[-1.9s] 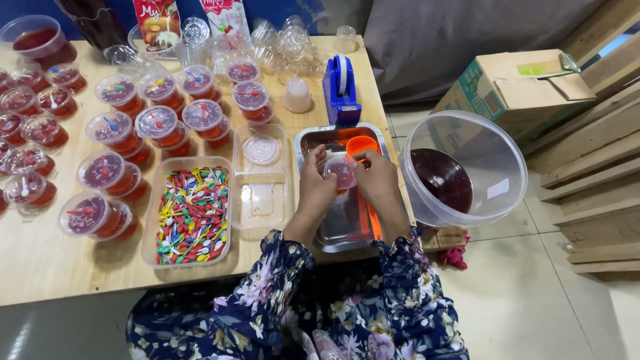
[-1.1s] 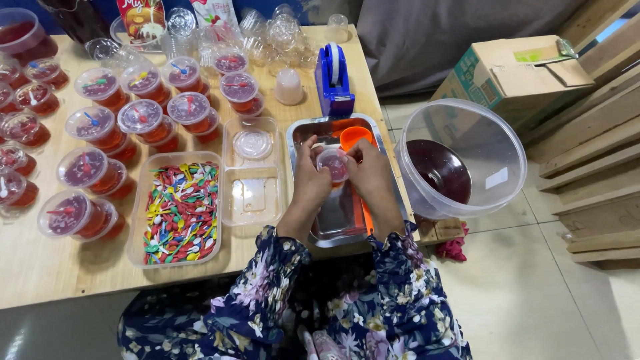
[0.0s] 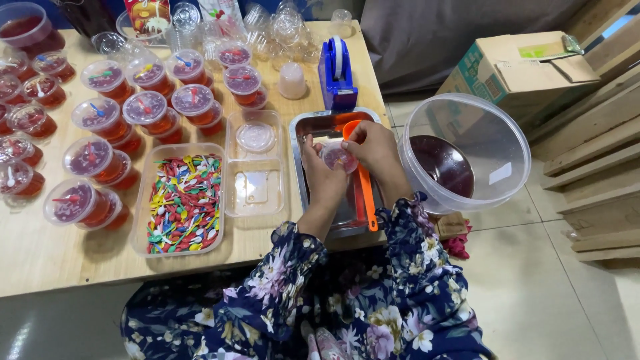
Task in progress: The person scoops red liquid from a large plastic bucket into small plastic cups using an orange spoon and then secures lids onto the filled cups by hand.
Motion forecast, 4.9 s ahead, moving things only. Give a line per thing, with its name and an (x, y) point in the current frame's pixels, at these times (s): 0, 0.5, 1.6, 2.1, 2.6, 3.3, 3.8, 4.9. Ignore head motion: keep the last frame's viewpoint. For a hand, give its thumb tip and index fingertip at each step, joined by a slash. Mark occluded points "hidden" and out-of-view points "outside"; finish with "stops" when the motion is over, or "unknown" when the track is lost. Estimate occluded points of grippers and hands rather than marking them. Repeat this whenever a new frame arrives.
left hand: (341, 165)/(312, 137) (336, 165)/(310, 130) (343, 163)/(315, 129) (334, 159)/(312, 125) (342, 163)/(313, 129) (341, 160)/(324, 127) (225, 193)/(224, 166) (183, 226)/(182, 201)
right hand: (347, 147)/(351, 144) (356, 154)/(360, 155) (354, 153)/(359, 154) (353, 165)/(360, 165) (348, 153)/(353, 153) (353, 162)/(359, 161) (290, 175)/(293, 172) (185, 219)/(190, 215)

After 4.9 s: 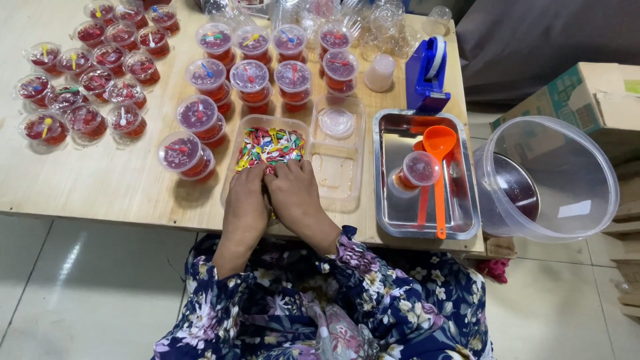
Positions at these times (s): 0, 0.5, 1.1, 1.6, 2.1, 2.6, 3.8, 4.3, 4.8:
tiny red plastic spoon: hidden hidden (379, 181) (426, 160) (424, 166) stops
left hand: (264, 191)/(268, 167) (263, 192)/(272, 170) (380, 184)/(385, 179) (433, 165)/(432, 160) (425, 172)/(428, 166) (420, 162)/(427, 153) (434, 88)/(436, 89) (438, 94)/(440, 96) (434, 100)/(433, 104)
right hand: (266, 185)/(271, 182) (270, 187)/(274, 178) (388, 185)/(390, 179) (436, 168)/(435, 163) (435, 173)/(434, 165) (451, 167)/(449, 159) (443, 87)/(442, 89) (445, 94)/(442, 100) (441, 101)/(441, 101)

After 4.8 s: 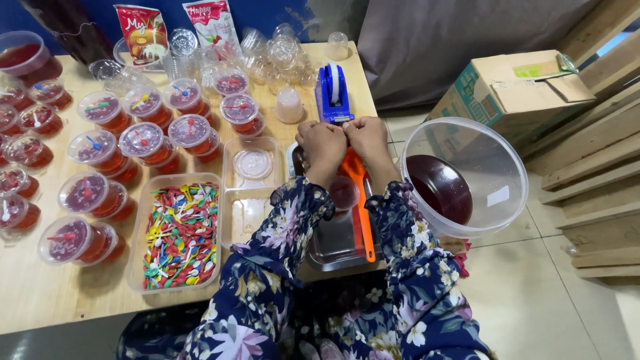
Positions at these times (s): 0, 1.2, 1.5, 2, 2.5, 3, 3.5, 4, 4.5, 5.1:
strip of clear tape: (342, 124) (347, 143) (348, 189) (342, 196) (341, 195) (342, 194) (342, 194) (341, 194) hidden hidden
left hand: (338, 129)/(339, 133) (339, 148)/(340, 147) (333, 201)/(336, 193) (337, 220)/(341, 206) (336, 216)/(340, 204) (336, 223)/(339, 200) stops
right hand: (346, 128)/(347, 128) (358, 144)/(358, 143) (359, 191)/(358, 187) (347, 196)/(347, 195) (345, 198)/(347, 195) (347, 195)/(348, 193) (344, 196)/(348, 193) (344, 198)/(346, 193) (344, 205)/(340, 195) (363, 202)/(346, 191)

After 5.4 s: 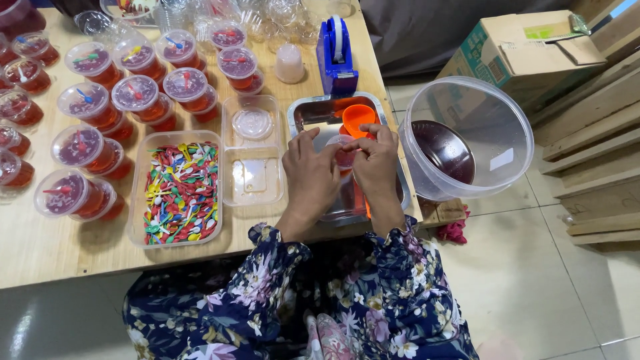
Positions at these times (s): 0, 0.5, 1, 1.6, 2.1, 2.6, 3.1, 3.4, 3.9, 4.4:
right hand: (363, 153)/(344, 148) (356, 146)/(341, 149) (359, 150)/(341, 144) (360, 144)/(344, 145) (357, 147)/(341, 153) (350, 151)/(341, 143) (354, 148)/(345, 142) (361, 148)/(346, 142) (361, 144)/(346, 142) (352, 142)/(345, 140)

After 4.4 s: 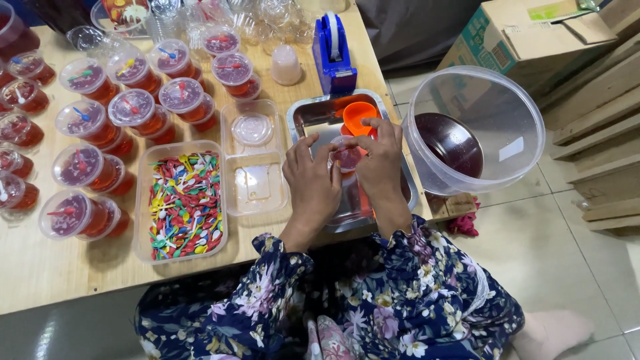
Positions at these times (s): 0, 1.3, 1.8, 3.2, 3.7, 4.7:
right hand: (354, 144)/(346, 142) (349, 152)/(343, 143) (351, 154)/(343, 147) (372, 157)/(348, 146) (357, 153)/(344, 146) (375, 153)/(355, 143)

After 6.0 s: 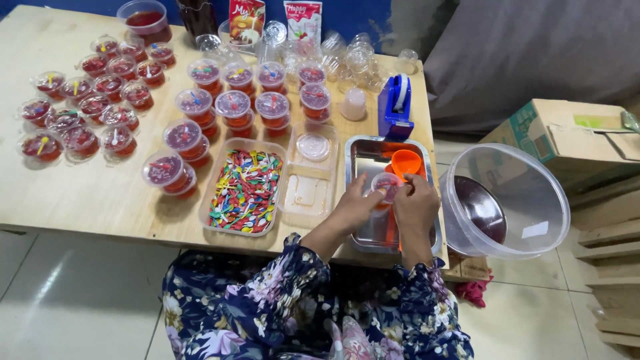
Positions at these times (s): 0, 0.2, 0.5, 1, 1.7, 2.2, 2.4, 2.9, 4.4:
small lidded plastic cup of red liquid: (385, 188) (383, 187) (382, 188) (379, 191) (374, 190) (378, 188) (379, 188) (378, 187) (115, 143)
tiny red plastic spoon: (387, 183) (385, 183) (383, 184) (380, 186) (377, 184) (380, 183) (380, 184) (379, 183) (114, 140)
left hand: (385, 194)/(366, 177) (383, 187)/(366, 175) (376, 179)/(362, 177) (368, 178)/(362, 177) (352, 164)/(350, 163) (368, 183)/(359, 180) (370, 181)/(360, 181) (363, 179)/(363, 178) (50, 141)/(73, 145)
right hand: (409, 188)/(405, 178) (402, 185)/(401, 178) (399, 186)/(400, 179) (395, 188)/(396, 184) (401, 169)/(398, 161) (398, 184)/(396, 176) (397, 186)/(395, 181) (398, 185)/(395, 178) (127, 127)/(121, 127)

